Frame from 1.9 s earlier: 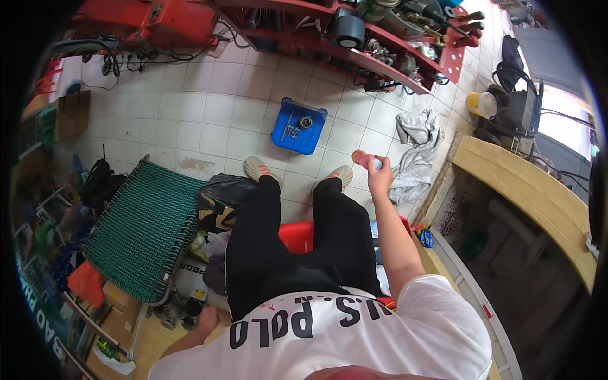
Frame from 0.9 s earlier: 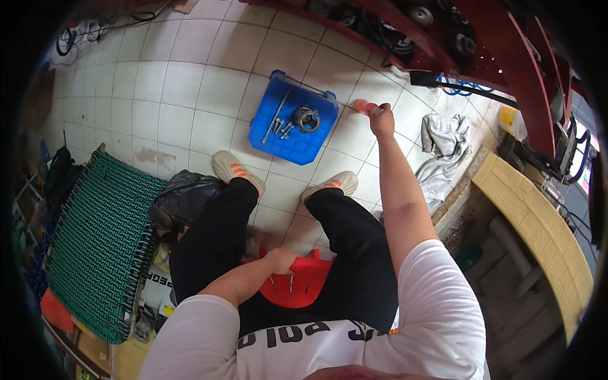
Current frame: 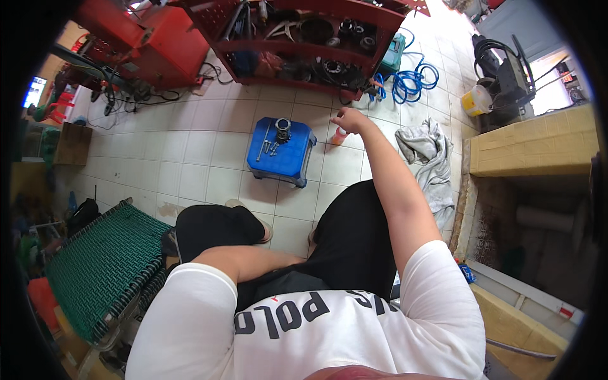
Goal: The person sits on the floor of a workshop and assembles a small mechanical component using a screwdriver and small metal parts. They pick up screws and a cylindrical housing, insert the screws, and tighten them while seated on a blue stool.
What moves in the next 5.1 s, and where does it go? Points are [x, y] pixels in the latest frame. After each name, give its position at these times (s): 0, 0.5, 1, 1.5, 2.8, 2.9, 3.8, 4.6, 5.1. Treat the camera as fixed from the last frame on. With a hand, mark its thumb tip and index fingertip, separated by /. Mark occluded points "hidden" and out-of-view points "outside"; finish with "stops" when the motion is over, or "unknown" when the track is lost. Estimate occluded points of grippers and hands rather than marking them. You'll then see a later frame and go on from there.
red plastic chair: [274, 319] [222, 356] [222, 356] [222, 356] [222, 356] [222, 356] hidden hidden hidden
small silver bolt: hidden hidden hidden hidden hidden hidden [264, 120] [257, 123] [252, 123]
left hand: [307, 279]/[310, 275] [313, 319]/[310, 295] [300, 366]/[305, 333] [266, 160]/[256, 161] [260, 160]/[255, 164] [260, 162]/[253, 164] [255, 125]/[261, 121] [255, 128]/[261, 122] [249, 124]/[257, 122]
right hand: [331, 120]/[339, 118] [319, 186]/[328, 176] [300, 185]/[310, 171] [286, 164]/[291, 160] [276, 155]/[284, 159] [275, 151]/[279, 157] [264, 123]/[263, 125] [261, 124]/[258, 130] [262, 121]/[257, 138]

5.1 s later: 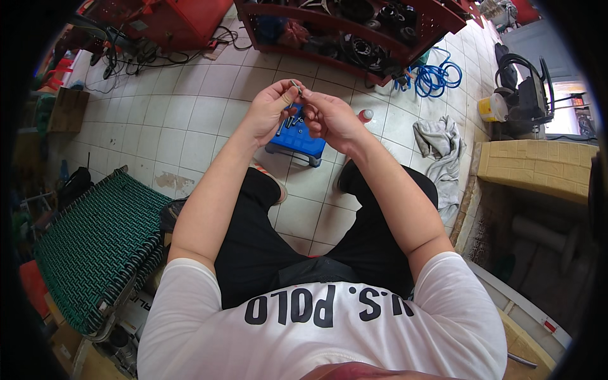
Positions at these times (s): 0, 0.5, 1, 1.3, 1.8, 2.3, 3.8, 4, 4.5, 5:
small silver bolt: [296, 87] [295, 88] [296, 88] [296, 88] [295, 88] [297, 90] [311, 85] stops
left hand: [293, 88]/[300, 88] [293, 87]/[300, 87] [295, 90]/[303, 90] [293, 88]/[302, 88] [292, 87]/[300, 88] [294, 88]/[303, 89] [281, 75]/[296, 69] [277, 75]/[291, 68] [279, 75]/[294, 66] [278, 78]/[286, 68]
right hand: [311, 87]/[302, 105] [310, 89]/[303, 102] [306, 91]/[300, 100] [303, 94]/[298, 103] [307, 92]/[298, 103] [306, 96]/[299, 106] [315, 89]/[309, 94] stops

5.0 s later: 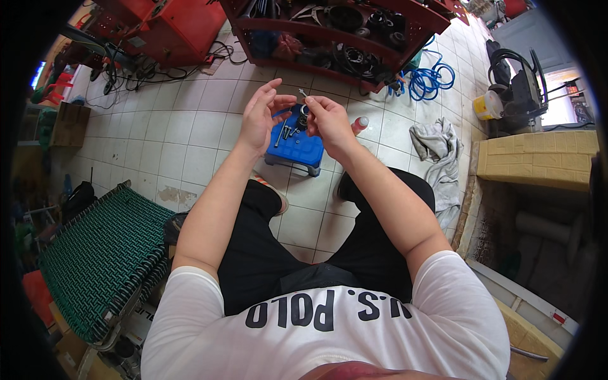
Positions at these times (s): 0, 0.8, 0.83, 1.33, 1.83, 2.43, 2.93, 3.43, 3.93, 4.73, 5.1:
small silver bolt: [302, 95] [301, 94] [300, 94] [299, 96] [296, 97] [295, 99] [292, 103] [293, 107] [290, 115] [291, 120] [300, 131]
left hand: [271, 91]/[279, 81] [275, 96]/[278, 82] [276, 95]/[279, 82] [281, 95]/[282, 82] [289, 101]/[292, 90] [290, 101]/[289, 97] [288, 99]/[287, 98] [291, 99]/[289, 107] [288, 100]/[287, 123] [291, 107]/[284, 130] [295, 125]/[288, 134]

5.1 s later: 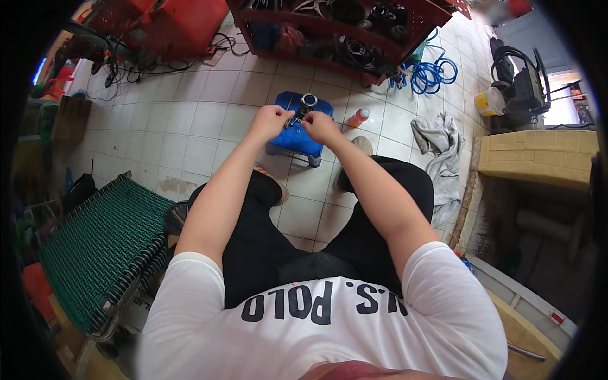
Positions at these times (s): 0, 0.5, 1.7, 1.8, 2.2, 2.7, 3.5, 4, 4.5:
small silver bolt: [298, 120] hidden [299, 129] [295, 122] [294, 101] [292, 113] [296, 116] stops
left hand: [293, 114]/[286, 123] [294, 137]/[288, 133] [293, 123]/[288, 121] [293, 121]/[291, 121] [289, 99]/[291, 101] [288, 105]/[295, 113] [292, 105]/[295, 117] [294, 109]/[294, 120] [296, 109]/[299, 113]
right hand: [301, 124]/[305, 124] [308, 139]/[311, 139] [301, 125]/[303, 130] [300, 116]/[301, 125] [295, 92]/[296, 101] [299, 112]/[298, 113] [302, 111]/[300, 112] [305, 110]/[302, 112] [308, 109]/[305, 111]

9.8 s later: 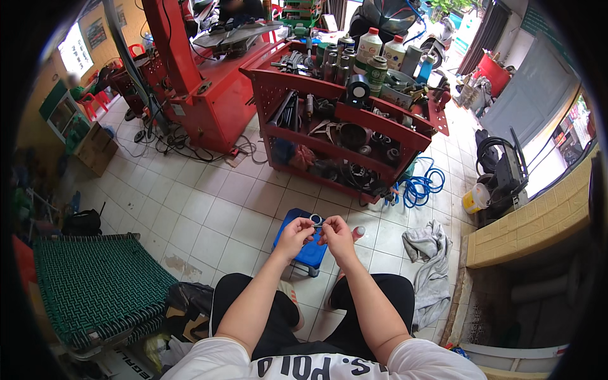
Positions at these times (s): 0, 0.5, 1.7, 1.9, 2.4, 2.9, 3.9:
left hand: [311, 227]/[313, 226] [312, 227]/[312, 231] [308, 224]/[307, 234] [307, 224]/[305, 234] stops
right hand: [323, 223]/[324, 224] [322, 224]/[323, 224] [317, 226]/[316, 230] stops

